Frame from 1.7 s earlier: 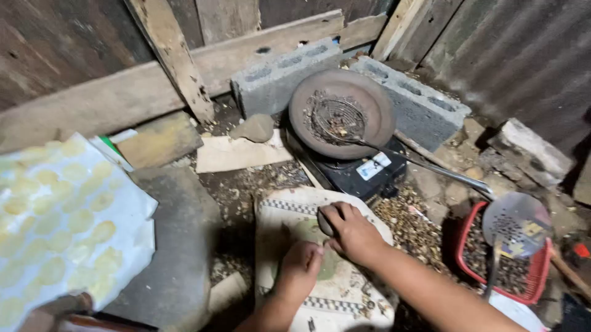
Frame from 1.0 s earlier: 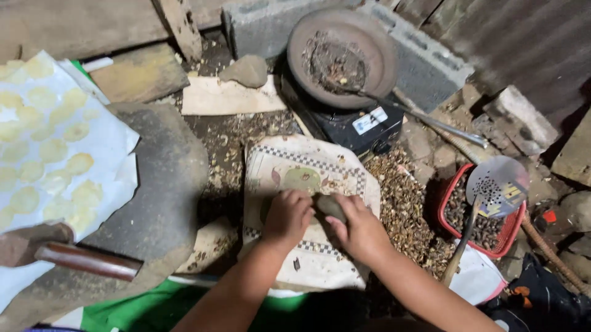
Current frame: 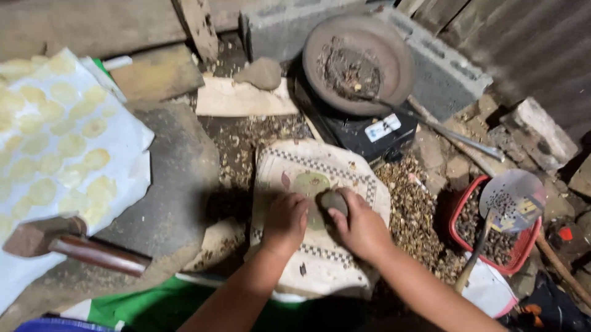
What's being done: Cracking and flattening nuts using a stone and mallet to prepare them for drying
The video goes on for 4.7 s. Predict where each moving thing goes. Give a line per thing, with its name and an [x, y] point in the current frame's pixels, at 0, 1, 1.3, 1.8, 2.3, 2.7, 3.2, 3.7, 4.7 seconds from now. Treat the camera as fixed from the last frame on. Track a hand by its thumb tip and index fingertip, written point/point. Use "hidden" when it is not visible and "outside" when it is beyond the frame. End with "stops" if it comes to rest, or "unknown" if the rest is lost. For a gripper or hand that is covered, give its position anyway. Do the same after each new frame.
round grey stone: [334, 203] [327, 200] [325, 208] [324, 202] [311, 205] [314, 202] [313, 202] [315, 200] [327, 198]
left hand: [305, 214]/[307, 210] [301, 208]/[303, 204] [310, 213]/[307, 207] [300, 208]/[300, 201] [297, 214]/[296, 202] [300, 210]/[300, 204] [297, 206]/[298, 201] [298, 206]/[295, 208] [307, 214]/[301, 209]
right hand: [333, 214]/[339, 192] [326, 212]/[333, 192] [328, 222]/[331, 198] [324, 213]/[330, 195] [313, 218]/[316, 193] [317, 216]/[320, 194] [320, 218]/[318, 194] [318, 216]/[321, 194] [327, 208]/[332, 185]

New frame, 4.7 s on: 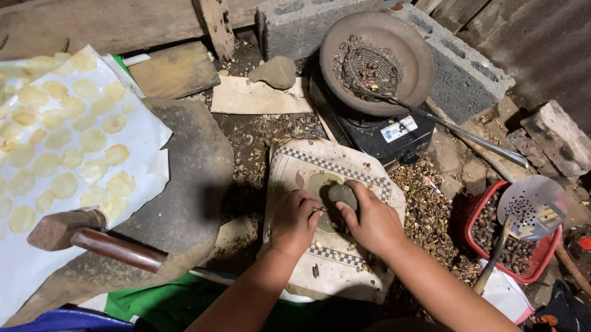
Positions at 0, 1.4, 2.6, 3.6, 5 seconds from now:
round grey stone: [343, 197] [329, 206] [316, 199] [328, 193] [323, 197]
left hand: [322, 213]/[316, 208] [310, 205]/[309, 201] [304, 206]/[302, 200] [304, 207]/[306, 203] [304, 203]/[307, 192]
right hand: [343, 207]/[348, 185] [331, 220]/[331, 199] [322, 211]/[321, 189] [327, 202]/[334, 180] [321, 209]/[328, 190]

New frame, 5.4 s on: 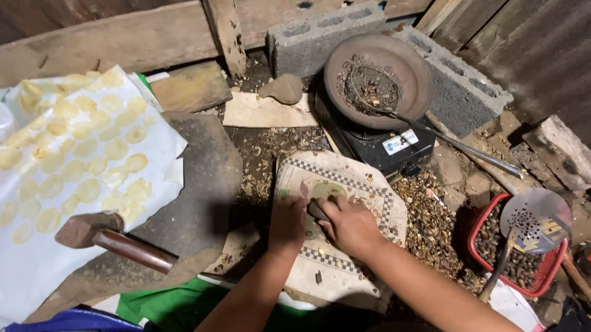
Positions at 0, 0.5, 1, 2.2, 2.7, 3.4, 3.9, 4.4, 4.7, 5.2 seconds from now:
round grey stone: [318, 210] [328, 207] [322, 197] [330, 191] [325, 194] [355, 197] [351, 204] [340, 199] [331, 203] [376, 219]
left hand: [307, 209]/[307, 204] [313, 209]/[309, 205] [309, 208]/[308, 204] [306, 201]/[307, 194] [323, 223]/[311, 211] [326, 210]/[325, 206] [317, 211]/[320, 201] [332, 232]/[318, 196] [330, 232]/[316, 195] [323, 224]/[316, 196]
right hand: [324, 223]/[321, 202] [334, 222]/[331, 199] [328, 208]/[330, 190] [335, 202]/[332, 180] [329, 204]/[331, 187] [353, 208]/[356, 191] [351, 216]/[353, 198] [344, 212]/[344, 193] [333, 216]/[336, 200] [379, 241]/[371, 211]

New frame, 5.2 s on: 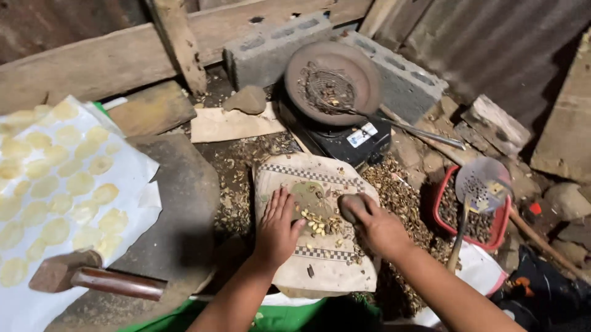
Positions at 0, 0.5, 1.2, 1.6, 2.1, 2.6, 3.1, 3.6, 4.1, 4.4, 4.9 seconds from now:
handful of pale nut kernels: [315, 223] [315, 223] [315, 223] [315, 223] [315, 223] [318, 220] [289, 208] [299, 208] hidden hidden hidden
left hand: [304, 222]/[293, 196] [309, 257]/[317, 234] [328, 244]/[331, 239] [301, 231]/[307, 230] [304, 225]/[307, 230] [311, 233]/[314, 227] [296, 208]/[298, 203] [305, 210]/[303, 206] [297, 214]/[297, 217] [316, 216]/[308, 230] [311, 216]/[318, 218]
right hand: [358, 228]/[347, 201] [345, 232]/[338, 227] [333, 236]/[337, 247] [336, 195]/[333, 190] [334, 223]/[337, 222] [320, 216]/[319, 216] [340, 218]/[343, 214] [347, 231]/[342, 226] [333, 246]/[329, 238] [340, 230]/[338, 228] [336, 225]/[333, 222]

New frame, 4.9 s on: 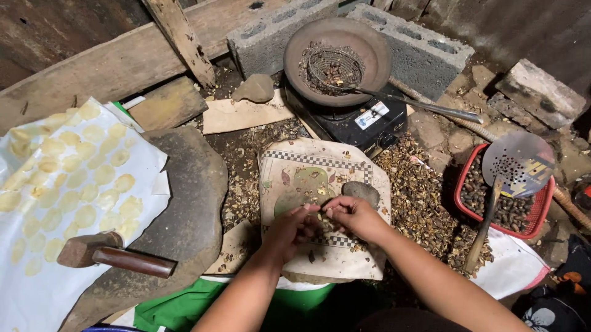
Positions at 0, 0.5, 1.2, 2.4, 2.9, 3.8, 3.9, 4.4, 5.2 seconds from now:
metal mallet with brown handle: [113, 256] [113, 256] [113, 256] [113, 256] [113, 256] [113, 256] [113, 256] [84, 262] [111, 157]
handful of pale nut kernels: hidden hidden [287, 213] [290, 226] [285, 233] [297, 225] [267, 199] outside hidden
left hand: [307, 206]/[317, 208] [331, 228]/[328, 222] [282, 195]/[288, 201] [290, 203]/[288, 213] [284, 216]/[294, 201] [298, 211]/[302, 212] [264, 184]/[278, 183] outside [133, 192]/[135, 187]
right hand: [331, 215]/[330, 211] [327, 218]/[328, 229] [329, 245]/[324, 240] [322, 226]/[321, 219] [328, 216]/[321, 210] [304, 212]/[296, 198] [290, 179]/[276, 171] [94, 270]/[108, 250] [119, 171]/[121, 172]

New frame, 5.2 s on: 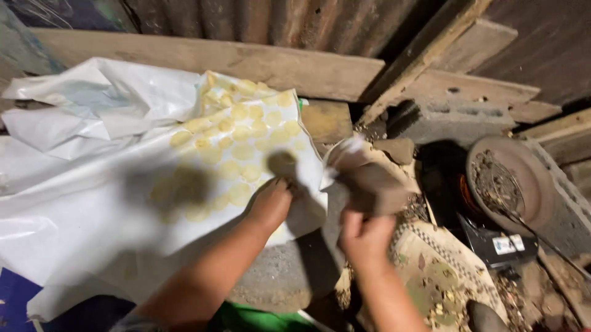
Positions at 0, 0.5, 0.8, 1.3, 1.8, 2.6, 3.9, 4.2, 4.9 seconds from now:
metal mallet with brown handle: [368, 194] [323, 204] [359, 177] [319, 196] [323, 205] [328, 173] [324, 187] [330, 175] [318, 189]
left hand: [289, 194]/[290, 190] [263, 195]/[265, 189] [296, 198]/[298, 195] [258, 212]/[255, 190] [257, 193]/[255, 191] [267, 193]/[263, 176] [267, 197]/[260, 178] [238, 204]/[238, 196] [275, 192]/[276, 172]
right hand: [357, 204]/[350, 202] [312, 213]/[330, 213] [345, 195]/[357, 194] [313, 207]/[329, 205] [315, 219]/[333, 217] [323, 182]/[338, 183] [317, 200]/[335, 201] [322, 189]/[339, 186] [310, 204]/[332, 196]

